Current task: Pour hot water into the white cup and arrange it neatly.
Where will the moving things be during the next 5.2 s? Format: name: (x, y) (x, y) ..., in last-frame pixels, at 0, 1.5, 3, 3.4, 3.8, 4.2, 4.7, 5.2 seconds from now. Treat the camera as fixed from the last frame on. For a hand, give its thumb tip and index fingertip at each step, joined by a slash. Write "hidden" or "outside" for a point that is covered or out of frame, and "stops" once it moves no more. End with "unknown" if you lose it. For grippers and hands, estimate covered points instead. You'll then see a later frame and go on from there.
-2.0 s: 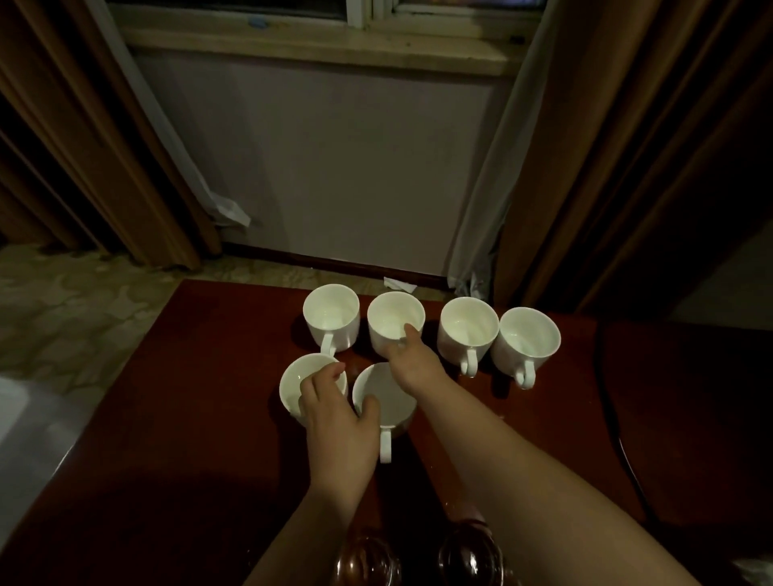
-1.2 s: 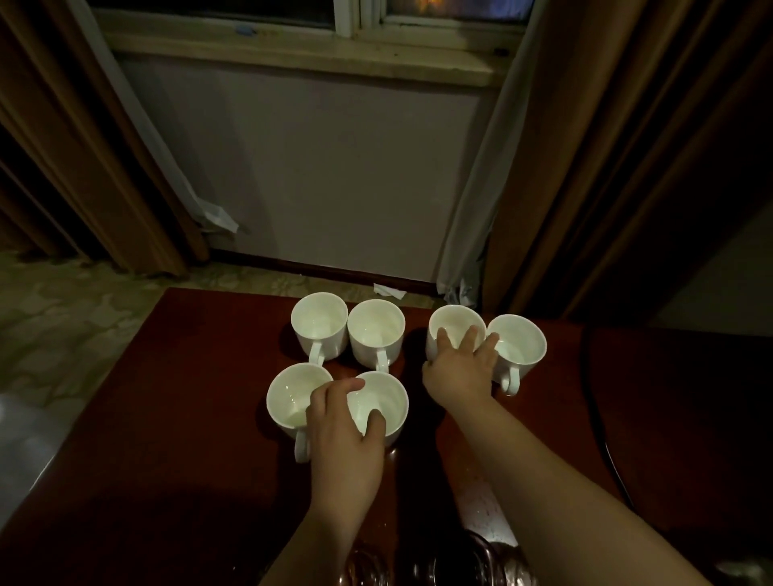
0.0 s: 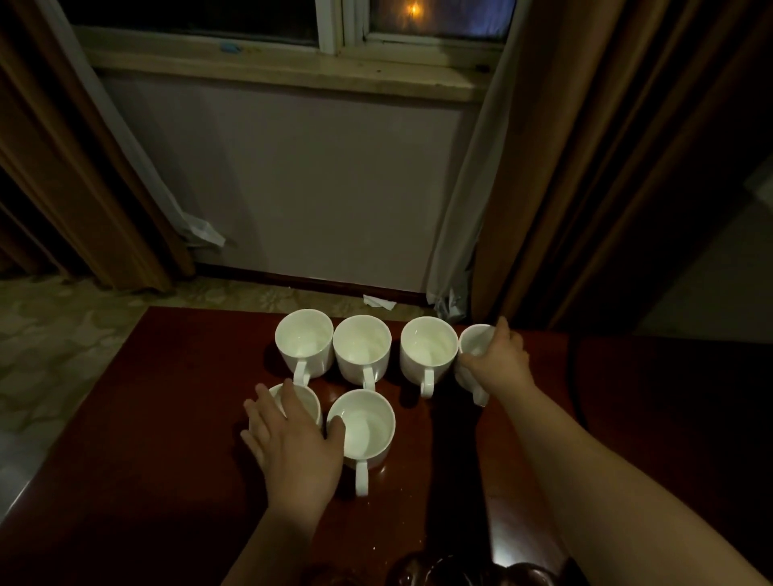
white ceramic mug: (479, 356) (493, 375) stops
left hand: (331, 409)/(277, 374) outside outside outside outside outside outside outside
right hand: (459, 351)/(503, 316) outside outside outside unknown

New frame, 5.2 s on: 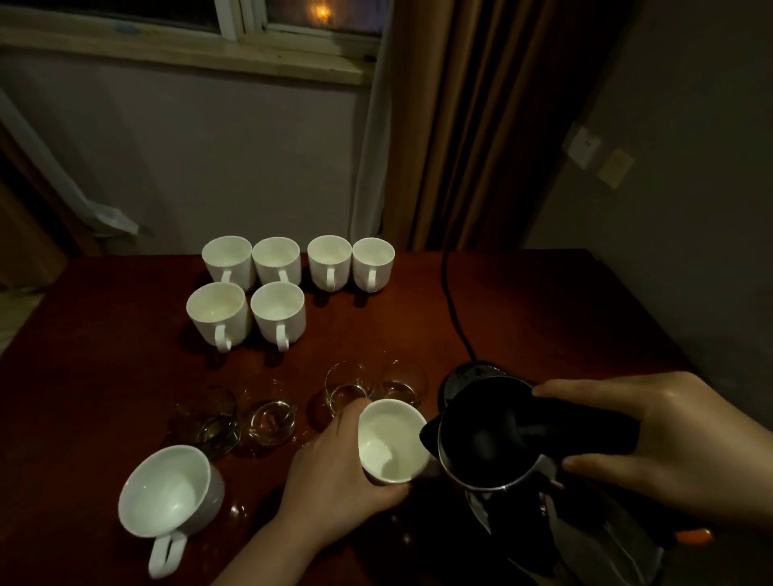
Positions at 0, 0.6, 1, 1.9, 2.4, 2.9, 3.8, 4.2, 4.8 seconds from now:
white ceramic mug: (393, 443) (396, 447) (394, 447) (393, 450) (380, 437) (381, 424) (401, 414) (404, 416) (398, 357)
steel electric kettle with black lid and handle: (525, 475) (534, 484) (534, 485) (533, 490) (543, 483) (556, 418) (533, 372) (519, 368) (530, 366)
left hand: (413, 485)/(385, 400) (416, 490)/(388, 403) (413, 490)/(386, 403) (412, 496)/(384, 402) (413, 480)/(374, 404) (409, 468)/(373, 390) (432, 462)/(391, 378) (435, 465)/(392, 380) (436, 397)/(388, 323)
right hand: (620, 495)/(536, 379) (632, 505)/(535, 384) (616, 507)/(534, 394) (608, 514)/(525, 398) (649, 511)/(555, 381) (607, 429)/(644, 380) (574, 388)/(609, 356) (550, 379)/(585, 349) (421, 388)/(424, 356)

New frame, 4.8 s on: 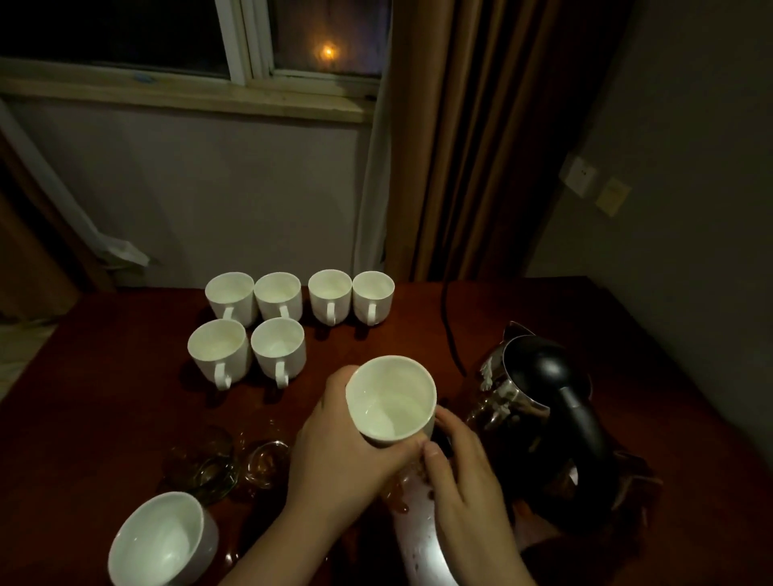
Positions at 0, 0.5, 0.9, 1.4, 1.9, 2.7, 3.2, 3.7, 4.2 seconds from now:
white ceramic mug: (391, 402) (352, 334) (336, 324) (335, 341) (334, 339) (333, 346) stops
white ceramic mug: (162, 541) (162, 541) (162, 541) (162, 541) (162, 541) (162, 541) (201, 534) (329, 478) (398, 444)
left hand: (429, 446)/(381, 367) (373, 351)/(329, 311) (351, 334)/(317, 313) (351, 352)/(317, 337) (347, 358)/(317, 334) (232, 506)/(123, 475) (235, 551)/(163, 490) (350, 524)/(304, 399) (424, 488)/(396, 409)
right hand: (415, 434)/(418, 399) (357, 340)/(362, 314) (354, 326)/(345, 308) (355, 335)/(347, 326) (349, 338)/(348, 327) (314, 428)/(311, 391) (283, 485)/(275, 435) (313, 531)/(327, 421) (372, 486)/(404, 401)

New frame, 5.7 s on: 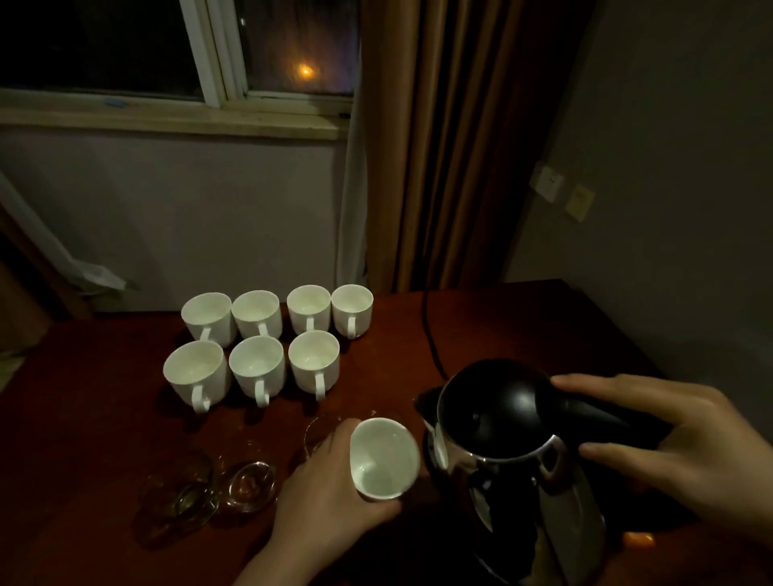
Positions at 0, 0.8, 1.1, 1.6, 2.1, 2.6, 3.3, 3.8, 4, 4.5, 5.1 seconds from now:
white ceramic mug: (384, 460) (379, 485) (375, 488) (373, 492) (372, 489) (373, 489) (366, 482) (354, 464) (364, 470) (375, 481) (379, 479)
steel electric kettle with black lid and handle: (511, 457) (500, 505) (497, 500) (506, 503) (503, 503) (506, 501) (509, 502) (506, 479) (518, 450) (503, 411) (504, 413)
left hand: (409, 503)/(376, 420) (399, 527)/(380, 442) (398, 530)/(373, 442) (400, 533)/(369, 444) (396, 529)/(367, 440) (395, 527)/(372, 450) (394, 521)/(361, 441) (387, 503)/(351, 434) (397, 515)/(362, 438) (406, 531)/(370, 450) (410, 527)/(372, 441)
right hand: (605, 475)/(549, 375) (574, 519)/(493, 415) (541, 513)/(480, 411) (512, 488)/(461, 438) (505, 480)/(444, 421) (503, 478)/(445, 423) (521, 484)/(462, 429) (559, 485)/(542, 416) (561, 464)/(571, 397) (535, 430)/(559, 378) (543, 452)/(569, 402)

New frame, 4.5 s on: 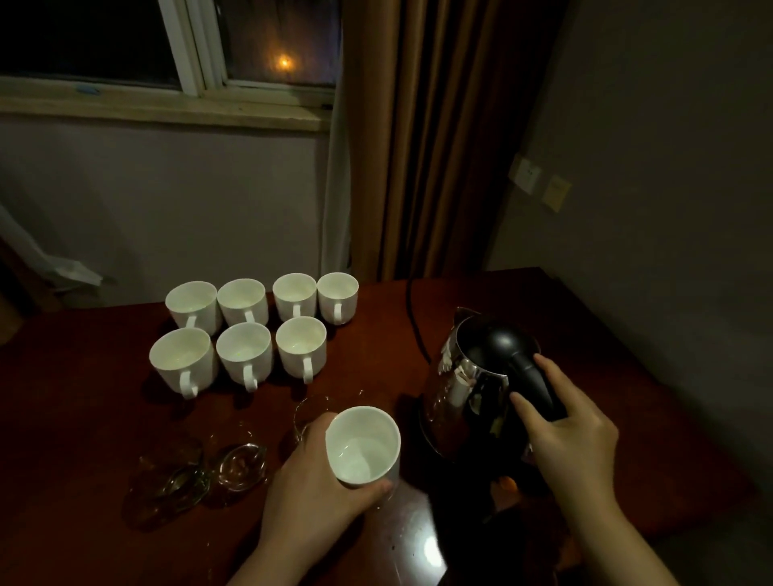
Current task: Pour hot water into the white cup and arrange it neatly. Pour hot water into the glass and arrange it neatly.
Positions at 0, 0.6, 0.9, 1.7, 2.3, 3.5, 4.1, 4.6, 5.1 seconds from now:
white ceramic mug: (364, 448) (367, 447) (364, 443) (367, 414) (360, 338) (356, 343) stops
clear drinking glass: hidden hidden hidden hidden hidden hidden hidden (372, 416) (370, 441)
clear drinking glass: (314, 418) (314, 418) (314, 418) (314, 418) (314, 418) (314, 418) (314, 418) (314, 418) (312, 451)
clear drinking glass: (239, 460) (239, 460) (239, 460) (239, 460) (239, 460) (239, 460) (239, 460) (242, 458) (249, 474)
left hand: (393, 491)/(359, 421) (398, 487)/(361, 413) (395, 482)/(356, 408) (397, 437)/(360, 385) (373, 349)/(342, 314) (368, 353)/(354, 344) (338, 362)/(332, 334) (240, 436)/(232, 409) (225, 471)/(238, 422)
right hand: (512, 398)/(534, 349) (519, 419)/(542, 372) (521, 422)/(543, 372) (374, 432)/(395, 376) (362, 340)/(382, 308) (377, 335)/(374, 323) (367, 342)/(377, 323) (331, 413)/(339, 386) (330, 443)/(342, 418)

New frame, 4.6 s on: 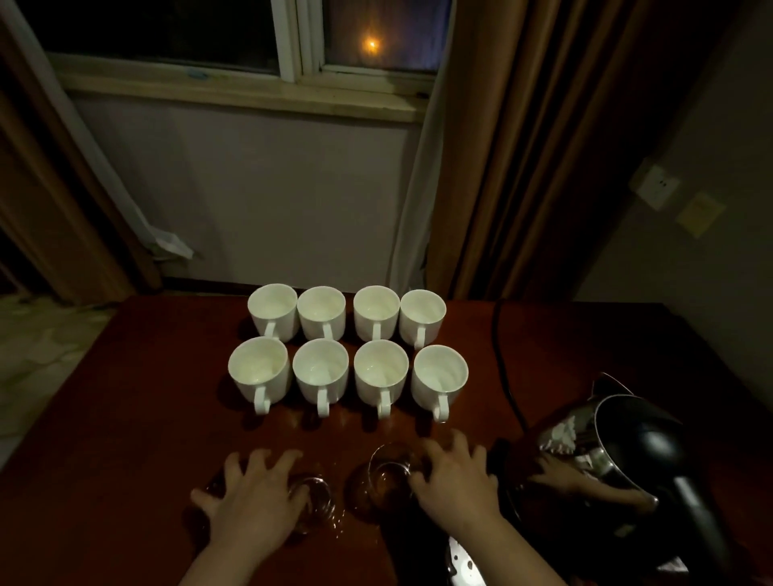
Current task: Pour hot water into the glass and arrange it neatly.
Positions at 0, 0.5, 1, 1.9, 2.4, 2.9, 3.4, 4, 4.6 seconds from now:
steel electric kettle with black lid and handle: (616, 477) (616, 477) (616, 477) (616, 477) (602, 473) (606, 470) (638, 506) outside outside
clear drinking glass: (457, 481) (453, 513) (454, 551) (513, 572) (536, 584) (531, 580) (487, 536) (476, 532) (478, 542)
clear drinking glass: (391, 476) (389, 518) (388, 559) (395, 585) stops
clear drinking glass: (309, 498) (315, 520) (321, 555) (319, 563) stops
dark tinted drinking glass: (236, 493) (235, 517) (238, 545) (248, 558) stops
left hand: (310, 477)/(303, 439) (292, 514)/(308, 457) (311, 518)/(316, 467) outside/(504, 488) outside/(534, 534) outside/(528, 530) outside/(472, 483) (506, 584)/(464, 482) outside/(462, 481)
right hand: (411, 468)/(419, 432) (407, 507)/(420, 473) (409, 542)/(424, 495) outside/(536, 467) (669, 570)/(708, 533) (673, 528)/(681, 545) outside unknown

